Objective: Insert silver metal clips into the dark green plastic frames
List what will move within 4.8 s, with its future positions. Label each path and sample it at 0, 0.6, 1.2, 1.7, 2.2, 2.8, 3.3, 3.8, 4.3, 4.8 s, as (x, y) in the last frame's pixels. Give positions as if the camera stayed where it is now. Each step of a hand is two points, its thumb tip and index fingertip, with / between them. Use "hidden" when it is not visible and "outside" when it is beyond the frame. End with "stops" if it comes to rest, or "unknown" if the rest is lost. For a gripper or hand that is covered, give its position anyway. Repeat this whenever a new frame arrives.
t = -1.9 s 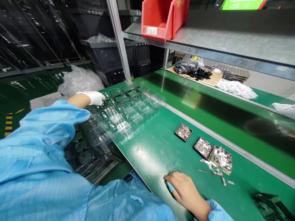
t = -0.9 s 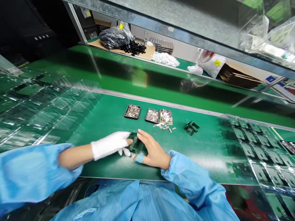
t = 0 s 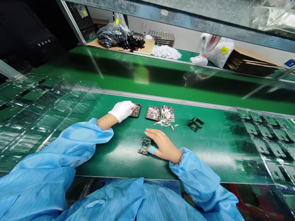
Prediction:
small silver metal clip: hidden hidden hidden hidden (133, 107) (146, 131) (147, 133) (147, 140) (151, 136) (148, 137)
left hand: (133, 109)/(132, 110) (134, 110)/(132, 112) (133, 110)/(131, 113) (132, 111)/(130, 113) (132, 109)/(130, 111) (149, 130)/(145, 136) (151, 128)/(146, 135) (147, 140)/(144, 142) (143, 152)/(138, 135) (143, 151)/(140, 137)
right hand: (146, 149)/(144, 134) (142, 158)/(140, 141) (144, 152)/(142, 140) (144, 151)/(142, 140) (144, 151)/(141, 140) (150, 134)/(148, 131) (152, 135)/(149, 134) (149, 142)/(149, 143) (153, 140)/(152, 141) (155, 142)/(152, 141)

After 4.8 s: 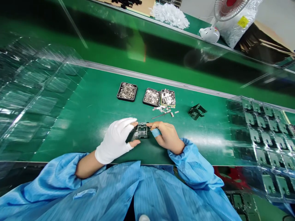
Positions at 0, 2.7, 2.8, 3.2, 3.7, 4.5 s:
dark green plastic frame: (142, 131) hidden (152, 126) (147, 125) (150, 127) (150, 128)
right hand: (155, 130)/(152, 130) (160, 123)/(160, 124) (163, 121)/(162, 121) (163, 121)/(163, 123) (158, 126)/(157, 127) (155, 127)/(154, 126)

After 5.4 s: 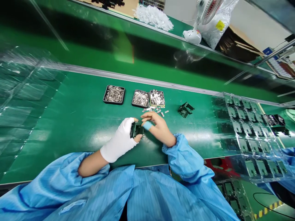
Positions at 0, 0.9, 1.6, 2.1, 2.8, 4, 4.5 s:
small silver metal clip: hidden (143, 95) (126, 117) (125, 115) (128, 122) hidden hidden
left hand: (139, 132)/(137, 121) (131, 120)/(130, 112) (128, 117)/(129, 120) (127, 118)/(126, 117) (128, 121)/(127, 125) (76, 117)/(79, 115) (76, 116)/(76, 117)
right hand: (145, 120)/(144, 117) (148, 98)/(141, 95) (130, 114)/(125, 114) (128, 115)/(124, 115) (130, 122)/(128, 123) (146, 118)/(144, 119) (146, 119)/(144, 120)

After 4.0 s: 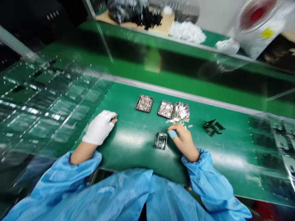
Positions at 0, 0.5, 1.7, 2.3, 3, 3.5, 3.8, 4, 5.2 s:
dark green plastic frame: (160, 141) (160, 141) (160, 141) (160, 141) (159, 143) (159, 149) (158, 149) (162, 141) (155, 138)
small silver metal clip: hidden hidden (164, 154) (164, 154) (163, 140) (160, 139) hidden hidden hidden
thin metal rod tool: hidden hidden (178, 132) (178, 132) (178, 132) (178, 132) (178, 132) (176, 133) (163, 135)
left hand: (114, 121)/(115, 118) (114, 120)/(113, 120) (164, 151)/(159, 157) unknown
right hand: (170, 132)/(168, 132) (170, 133)/(168, 133) (162, 157)/(163, 152) (168, 157)/(167, 155) (170, 143)/(165, 142) (167, 144)/(161, 140) (165, 142)/(161, 139) (170, 136)/(167, 135) (169, 139)/(164, 137)

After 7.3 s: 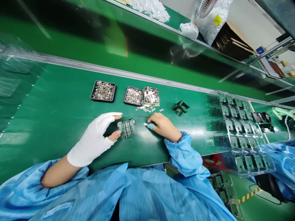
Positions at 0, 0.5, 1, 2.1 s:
flat silver metal clip: (146, 125) (126, 130) (125, 123) hidden
left hand: (121, 129)/(121, 118) (123, 128)/(119, 133) (123, 124)/(128, 119) (104, 113)/(102, 105)
right hand: (153, 124)/(149, 123) (131, 132)/(126, 133) (131, 124)/(126, 123) (144, 115)/(142, 111)

